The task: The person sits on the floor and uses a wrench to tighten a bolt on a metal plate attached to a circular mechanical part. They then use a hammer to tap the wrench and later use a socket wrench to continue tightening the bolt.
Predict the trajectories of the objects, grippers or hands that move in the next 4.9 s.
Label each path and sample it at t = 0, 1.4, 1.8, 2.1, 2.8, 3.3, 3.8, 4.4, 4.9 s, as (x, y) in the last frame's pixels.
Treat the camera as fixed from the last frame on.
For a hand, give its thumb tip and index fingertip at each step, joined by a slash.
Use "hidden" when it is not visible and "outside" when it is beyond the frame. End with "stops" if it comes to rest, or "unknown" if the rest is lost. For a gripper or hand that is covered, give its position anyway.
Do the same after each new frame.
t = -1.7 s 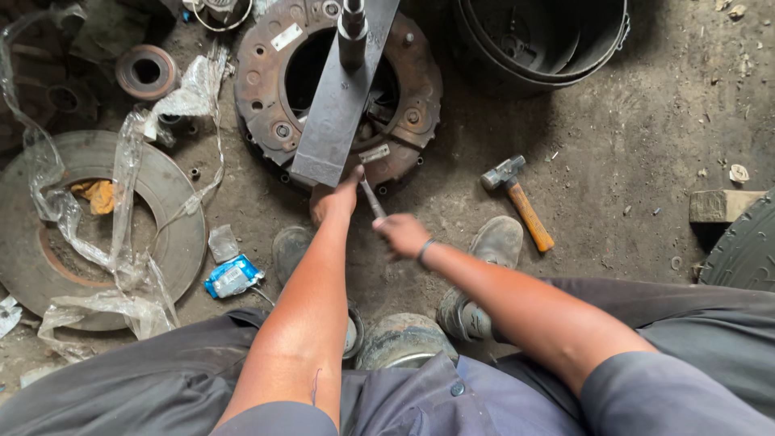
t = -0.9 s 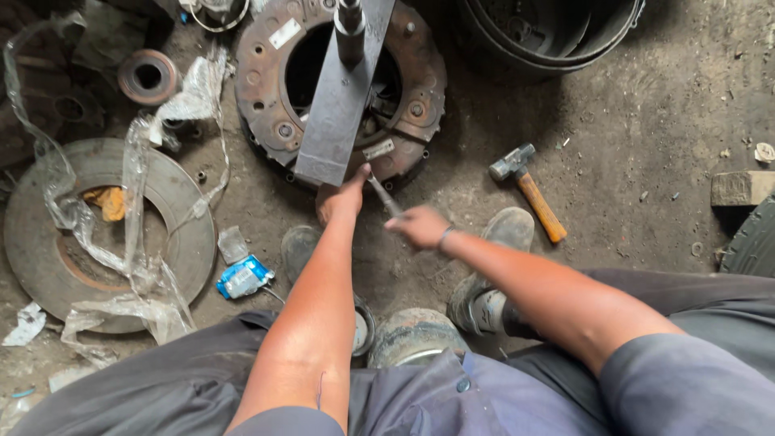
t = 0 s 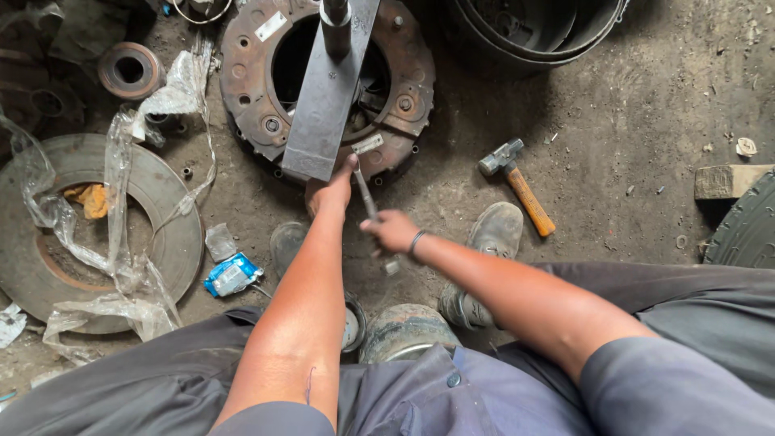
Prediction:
steel ring wrench: (373, 216) (370, 224) (413, 177) (366, 230) (363, 225) (381, 213) (383, 221) (391, 211) (415, 164)
right hand: (361, 224)/(368, 231) (358, 229)/(364, 237) (400, 184)/(409, 182) (350, 229)/(357, 233) (353, 230)/(354, 234) (384, 217)/(381, 208) (368, 224)/(380, 224) (372, 217)/(386, 219) (411, 174)/(415, 172)

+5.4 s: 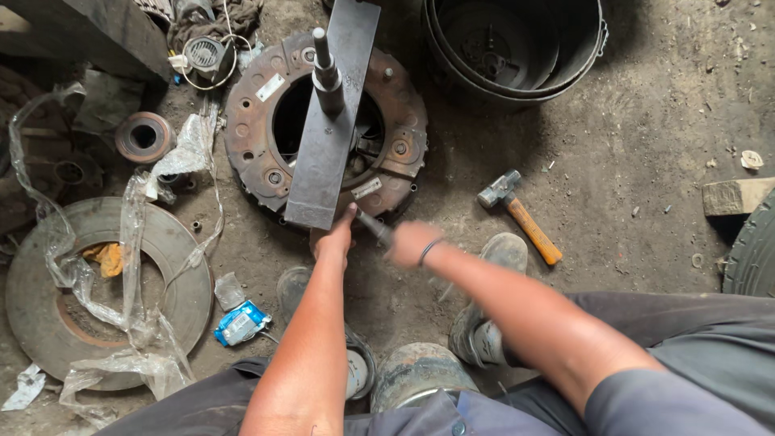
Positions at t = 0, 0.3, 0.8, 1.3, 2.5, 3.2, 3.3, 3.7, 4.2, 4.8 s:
steel ring wrench: (400, 242) (419, 235) (423, 193) (376, 266) (406, 238) (413, 223) (389, 251) (420, 204) (436, 227) (434, 233)
left hand: (356, 205)/(336, 216) (360, 203)/(332, 211) (358, 205)/(337, 211) (356, 205)/(338, 219) (354, 204)/(335, 221) (347, 199)/(334, 217) (351, 200)/(339, 222) (342, 209)/(329, 229) (359, 219)/(348, 205) (361, 217)/(353, 197)
right hand: (392, 247)/(401, 242) (401, 245)/(416, 242) (420, 198)/(428, 196) (357, 266)/(366, 267) (395, 248)/(407, 247) (399, 235)/(415, 233) (379, 271)/(393, 269) (420, 208)/(427, 203) (429, 239)/(442, 236) (429, 243)/(435, 239)

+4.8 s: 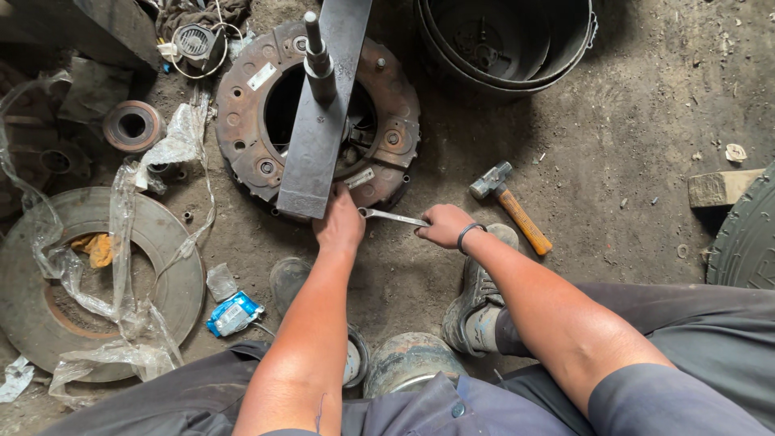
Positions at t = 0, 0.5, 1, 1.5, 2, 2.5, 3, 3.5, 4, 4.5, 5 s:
left hand: (351, 207)/(342, 188) (345, 203)/(337, 190) (351, 198)/(340, 189) (353, 194)/(339, 190) (354, 194)/(338, 193) (360, 198)/(337, 184) (351, 198)/(341, 186) (354, 194)/(331, 185) (350, 193)/(339, 189) (359, 196)/(339, 186) (354, 190)/(337, 187)
right hand: (418, 233)/(425, 229) (417, 220)/(428, 220) (412, 221)/(421, 223) (412, 220)/(420, 220) (410, 220)/(420, 222) (409, 219)/(418, 222) (410, 221)/(419, 222) (409, 221)/(417, 223) (410, 216)/(420, 219) stops

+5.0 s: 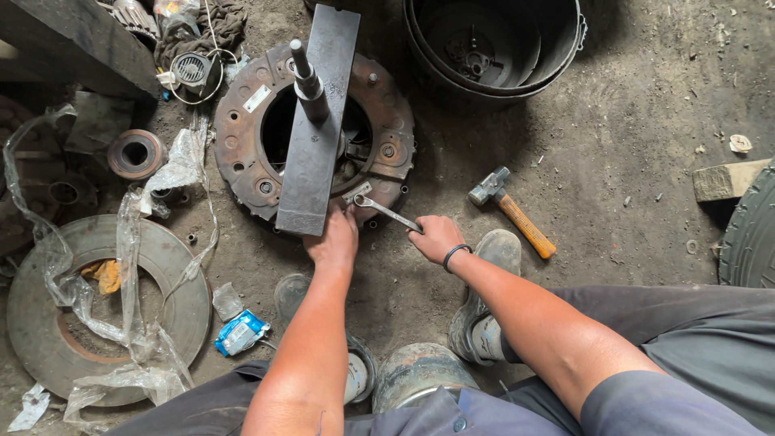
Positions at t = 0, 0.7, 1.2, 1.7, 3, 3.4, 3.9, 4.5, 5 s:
steel ring wrench: (415, 228) (415, 228) (400, 195) (421, 171) (460, 73) outside (352, 14) (425, 84) (430, 125)
rusty round clutch pressure plate: (314, 134) (314, 134) (314, 134) (314, 134) (314, 134) (319, 120) (317, 125) (338, 154) (326, 147)
flat steel bar with center shaft: (317, 120) (317, 120) (317, 120) (317, 120) (325, 111) (326, 103) (325, 108) (354, 141) (339, 144)
metal bolt: (345, 208) hidden hidden (392, 184) hidden hidden hidden hidden hidden
left hand: (351, 209)/(333, 207) (349, 211)/(336, 197) (356, 208)/(348, 207) (381, 180)/(380, 181) (337, 166)/(276, 147) (337, 189)/(283, 153) (335, 195)/(281, 153) (296, 216)/(287, 146) (256, 184)/(274, 116)
right hand: (408, 230)/(418, 233) (408, 231)/(418, 233) (390, 202)/(392, 210) (411, 176)/(408, 189) (446, 78)/(440, 88) outside/(350, 0) (351, 19)/(357, 20) (426, 95)/(430, 93) (426, 141)/(434, 132)

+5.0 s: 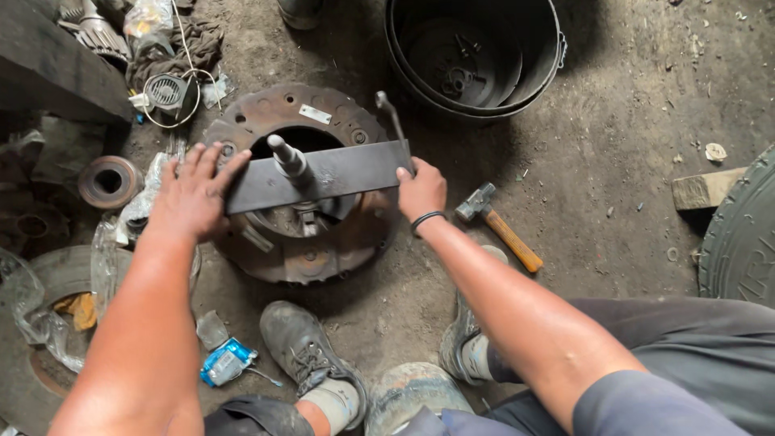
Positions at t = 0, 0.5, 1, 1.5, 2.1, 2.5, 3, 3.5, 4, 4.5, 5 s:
steel ring wrench: (404, 151) (430, 220) (383, 260) (370, 275) (390, 261) (389, 269) (415, 256) (418, 236) (420, 225) (400, 254) (398, 248)
rusty round clutch pressure plate: (299, 180) (293, 183) (298, 180) (291, 181) (283, 180) (276, 175) stops
flat steel bar with center shaft: (312, 176) (274, 176) stops
left hand: (229, 221)/(244, 152) (296, 236)/(256, 214) (371, 224)/(362, 202) (366, 219)/(352, 215) (362, 216)/(350, 225) (366, 206)/(349, 220) (363, 209)/(349, 223) (362, 210)/(352, 223) (358, 214)/(347, 224) (365, 214)/(349, 225) (356, 217)/(348, 222)
right hand: (401, 168)/(408, 159) (435, 223)/(434, 240) (381, 253)/(381, 267) (370, 260)/(364, 272) (386, 258)/(391, 273) (334, 356)/(342, 354) (410, 312)/(413, 308) (396, 253)/(418, 252) (407, 223)/(425, 227) (393, 249)/(404, 264) (393, 242)/(405, 262)

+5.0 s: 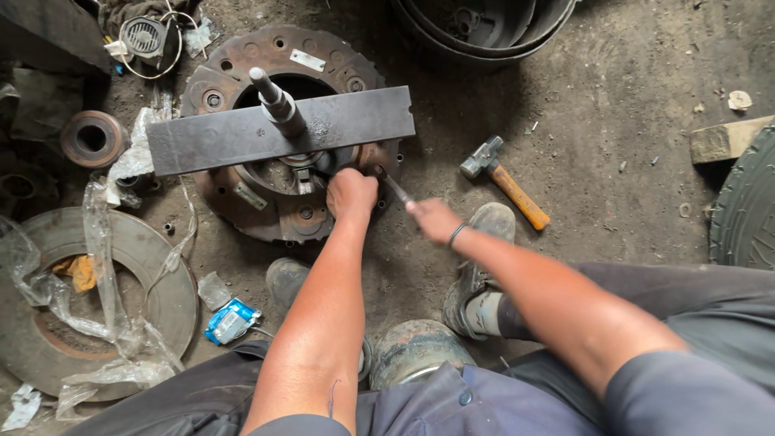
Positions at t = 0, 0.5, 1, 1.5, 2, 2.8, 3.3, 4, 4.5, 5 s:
steel ring wrench: (412, 207) (412, 209) (415, 216) (403, 226) (433, 190) (412, 216) (372, 236) (408, 218) (445, 164) (369, 231)
right hand: (405, 203)/(417, 223) (410, 205)/(411, 225) (403, 224)/(416, 228) (391, 228)/(396, 233) (428, 192)/(429, 191) (402, 216)/(409, 209) (366, 225)/(365, 232) (391, 215)/(399, 219) (426, 173)/(435, 169) (355, 227)/(353, 234)

